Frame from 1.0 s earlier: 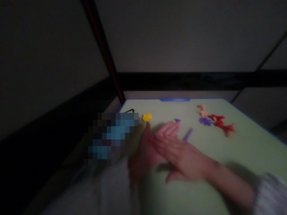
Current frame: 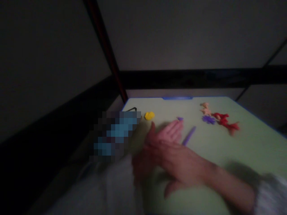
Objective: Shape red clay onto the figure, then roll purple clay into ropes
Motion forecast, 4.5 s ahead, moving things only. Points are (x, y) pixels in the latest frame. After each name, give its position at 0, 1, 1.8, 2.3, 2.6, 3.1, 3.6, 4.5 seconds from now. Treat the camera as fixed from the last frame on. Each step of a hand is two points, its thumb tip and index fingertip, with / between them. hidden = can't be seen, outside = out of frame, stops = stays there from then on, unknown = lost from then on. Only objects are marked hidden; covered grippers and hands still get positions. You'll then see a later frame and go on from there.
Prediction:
right hand: (165, 188)/(151, 146) (166, 166)/(153, 152) (179, 144)/(175, 137) (182, 141)/(178, 136) (182, 138)/(179, 133) (181, 140)/(178, 139) (184, 137)/(178, 134) (181, 138)/(178, 139)

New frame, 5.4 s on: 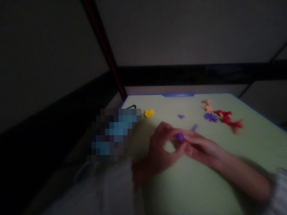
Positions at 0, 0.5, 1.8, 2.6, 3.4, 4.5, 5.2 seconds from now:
right hand: (183, 139)/(178, 136) (187, 127)/(185, 131) (183, 138)/(178, 133) (183, 136)/(178, 133) (183, 138)/(179, 138) (183, 140)/(181, 140) (178, 146)/(171, 143)

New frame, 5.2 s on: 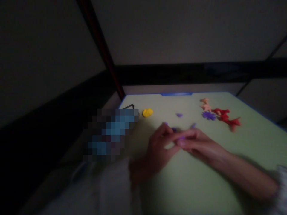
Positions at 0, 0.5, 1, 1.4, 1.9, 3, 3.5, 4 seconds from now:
purple clay piece: (181, 140) (180, 142) (180, 143) (179, 141) (177, 143) (180, 134) (181, 133) (182, 136)
left hand: (184, 142)/(185, 136) (184, 143)/(184, 140) (184, 143)/(184, 138) (184, 142)/(183, 138) (184, 142)/(184, 140) (177, 132)/(173, 143) (177, 132)/(174, 143) (177, 130)/(176, 144)
right hand: (176, 144)/(169, 141) (175, 145)/(175, 145) (175, 146)/(173, 143) (178, 144)/(174, 145) (177, 143)/(177, 147) (178, 139)/(174, 139) (180, 135)/(179, 140) (180, 141)/(177, 142)

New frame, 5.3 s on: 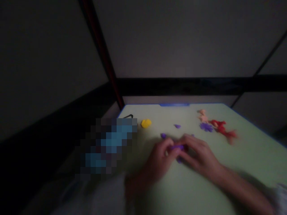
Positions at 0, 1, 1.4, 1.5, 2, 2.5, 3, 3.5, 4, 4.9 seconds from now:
purple clay piece: (178, 147) (179, 147) (181, 145) (180, 145) (179, 145) (179, 145) (179, 147) (176, 148) (178, 150) (164, 158)
left hand: (179, 149)/(174, 155) (173, 143)/(171, 154) (177, 144)/(176, 150) (177, 144)/(176, 150) (178, 146)/(177, 153) (177, 147)/(177, 149) (176, 144)/(174, 157) (173, 141)/(173, 154) (173, 141)/(172, 158) (168, 169)/(164, 161)
right hand: (177, 152)/(177, 152) (177, 151)/(178, 154) (178, 149)/(175, 146) (179, 148)/(176, 144) (180, 147)/(178, 146) (179, 150)/(177, 144) (178, 151)/(175, 148) (180, 151)/(181, 155) (177, 156)/(171, 149) (186, 139)/(181, 138)

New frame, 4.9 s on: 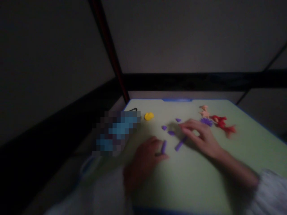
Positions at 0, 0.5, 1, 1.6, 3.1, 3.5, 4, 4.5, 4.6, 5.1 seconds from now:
purple clay piece: (164, 147) (167, 148) hidden hidden (170, 144) (169, 146) (167, 150) (174, 142) (175, 143) (171, 141)
left hand: (167, 156)/(163, 149) (175, 169)/(167, 140) (178, 170)/(168, 141) (181, 175)/(170, 142) (180, 195)/(174, 152) (175, 189)/(171, 151) (164, 163)/(161, 145) (170, 148)/(169, 156) (171, 149)/(169, 156) (168, 144)/(167, 154)
right hand: (183, 130)/(179, 129) (181, 135)/(176, 133) (179, 138)/(175, 139) (178, 140)/(174, 140) (179, 141)/(177, 143) (178, 141)/(174, 142) (170, 145)/(170, 147) (171, 148)/(168, 142) (171, 149)/(168, 145) (172, 144)/(171, 144)

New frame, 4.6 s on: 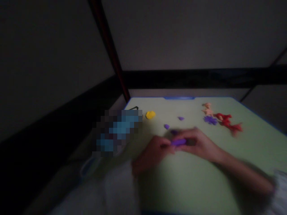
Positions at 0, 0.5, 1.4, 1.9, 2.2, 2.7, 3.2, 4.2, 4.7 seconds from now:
purple clay piece: (178, 142) (175, 141) (175, 142) (175, 144) (173, 141) (172, 141) (172, 141) (172, 145) (172, 142)
left hand: (174, 149)/(173, 156) (172, 143)/(170, 154) (173, 140)/(172, 148) (175, 144)/(173, 154) (175, 144)/(174, 152) (178, 147)/(177, 141) (176, 146)/(175, 142) (174, 140)/(176, 149) (171, 135)/(174, 148)
right hand: (175, 149)/(172, 145) (176, 143)/(174, 143) (177, 142)/(173, 143) (175, 143)/(173, 144) (176, 142)/(174, 143) (176, 140)/(174, 141) (176, 140)/(174, 141) (176, 141)/(171, 133) (177, 138)/(174, 131)

